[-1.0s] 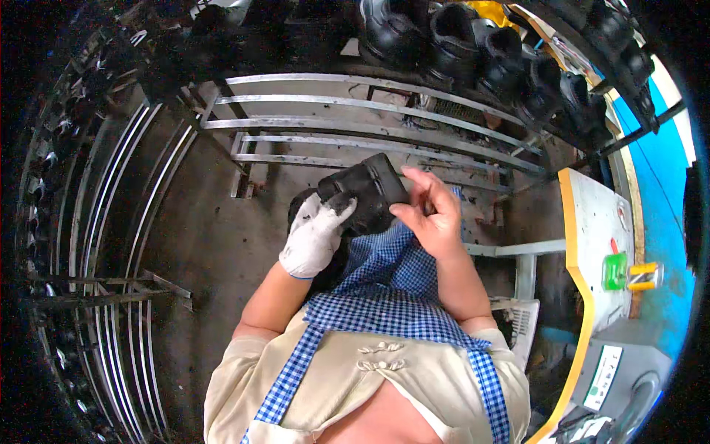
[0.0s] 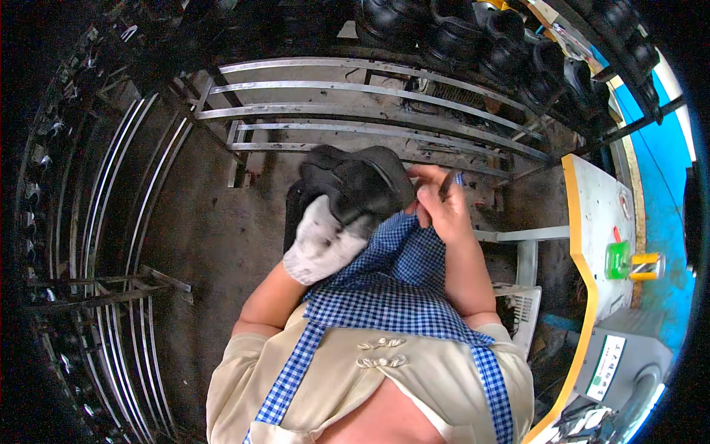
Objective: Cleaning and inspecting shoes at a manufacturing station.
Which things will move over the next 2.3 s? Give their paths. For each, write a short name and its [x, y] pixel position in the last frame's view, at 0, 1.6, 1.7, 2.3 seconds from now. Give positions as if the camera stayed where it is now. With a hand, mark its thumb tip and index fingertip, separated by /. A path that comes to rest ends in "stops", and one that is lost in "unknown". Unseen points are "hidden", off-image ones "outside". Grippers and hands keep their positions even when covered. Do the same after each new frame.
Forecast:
black leather shoe: [357, 184] [327, 207] [329, 208] [326, 199]
thin metal trimming knife: [446, 186] [427, 195] [429, 197] [365, 185]
left hand: [371, 225]/[379, 195] [240, 166]/[277, 137] [242, 168]/[280, 138] [303, 199]/[268, 153]
right hand: [418, 188]/[409, 175] [396, 229]/[391, 198] [394, 219]/[392, 191] [367, 191]/[372, 181]

